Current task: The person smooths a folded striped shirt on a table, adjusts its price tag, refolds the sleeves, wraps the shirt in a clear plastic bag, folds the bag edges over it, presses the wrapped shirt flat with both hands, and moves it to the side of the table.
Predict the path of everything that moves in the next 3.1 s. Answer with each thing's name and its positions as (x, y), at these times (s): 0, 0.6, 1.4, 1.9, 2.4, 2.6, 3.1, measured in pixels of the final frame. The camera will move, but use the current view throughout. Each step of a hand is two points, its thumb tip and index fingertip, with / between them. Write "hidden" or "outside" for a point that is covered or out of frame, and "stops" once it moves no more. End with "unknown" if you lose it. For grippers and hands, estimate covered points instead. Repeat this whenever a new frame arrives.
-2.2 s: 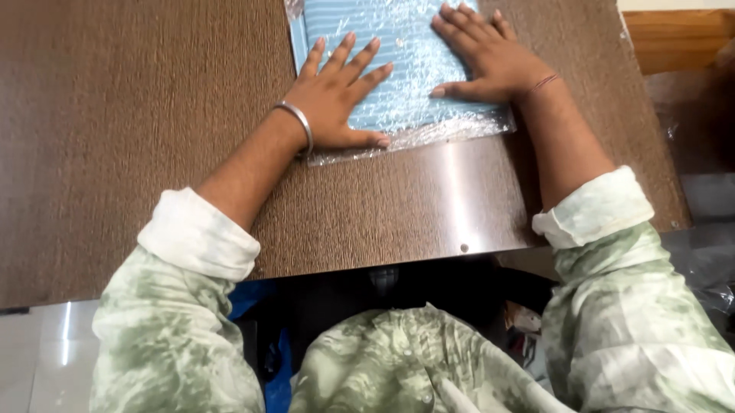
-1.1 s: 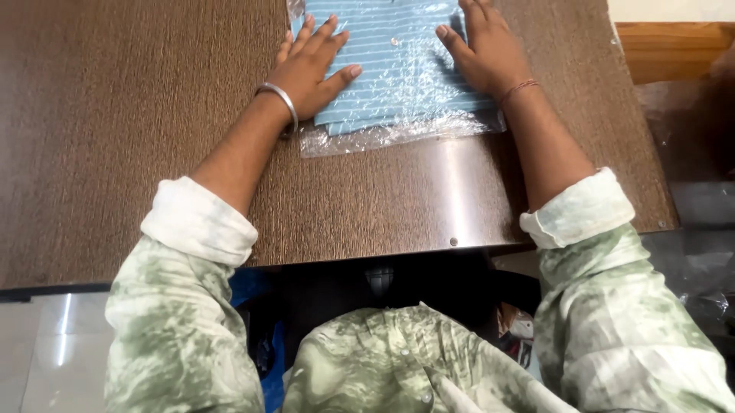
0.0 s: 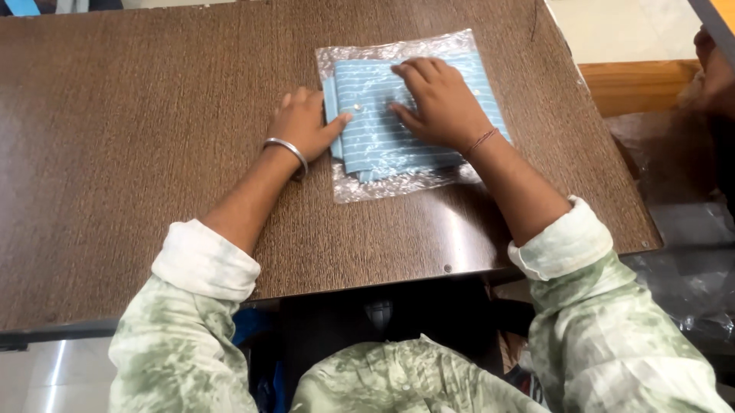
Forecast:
blue striped shirt in clear plastic bag: (413, 117) (473, 137) (507, 129) (550, 144) (567, 177) (571, 212) (576, 262)
left hand: (348, 118)/(324, 107) (387, 158)/(370, 112) (362, 137)/(354, 118) (357, 141)/(352, 121) (358, 145)/(353, 122) stops
right hand: (394, 106)/(397, 67) (391, 132)/(379, 118) (416, 115)/(417, 97) (469, 101)/(474, 84) (480, 140)/(489, 114) (485, 177)/(493, 148) (506, 221)/(514, 194)

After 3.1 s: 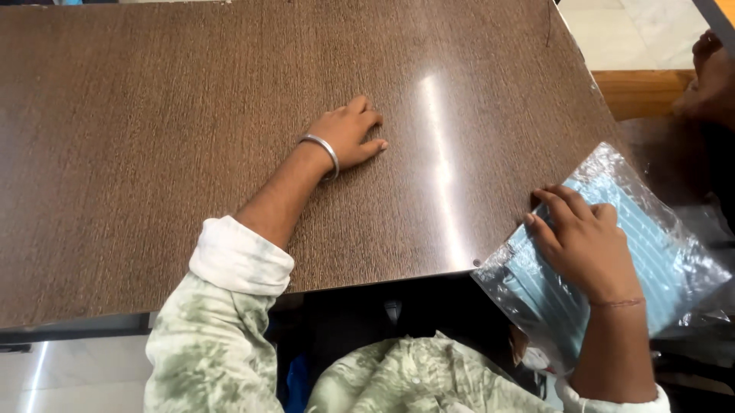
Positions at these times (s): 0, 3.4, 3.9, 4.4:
blue striped shirt in clear plastic bag: (603, 262) hidden (626, 292) (632, 312)

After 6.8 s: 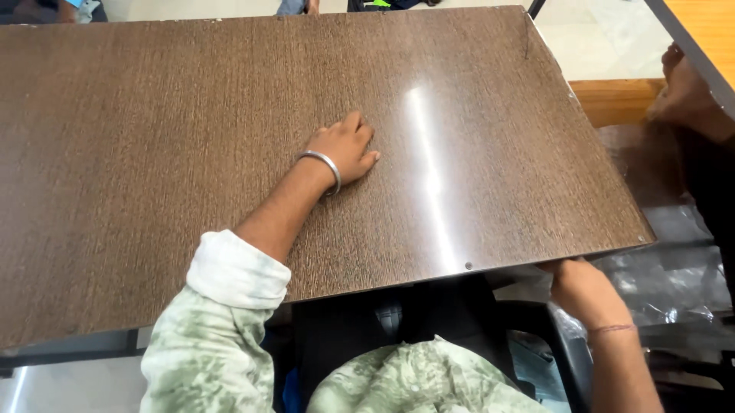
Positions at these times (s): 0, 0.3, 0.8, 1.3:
right hand: (560, 279)/(536, 263) (479, 286)/(483, 275) (411, 274)/(409, 260) (388, 324)/(385, 319)

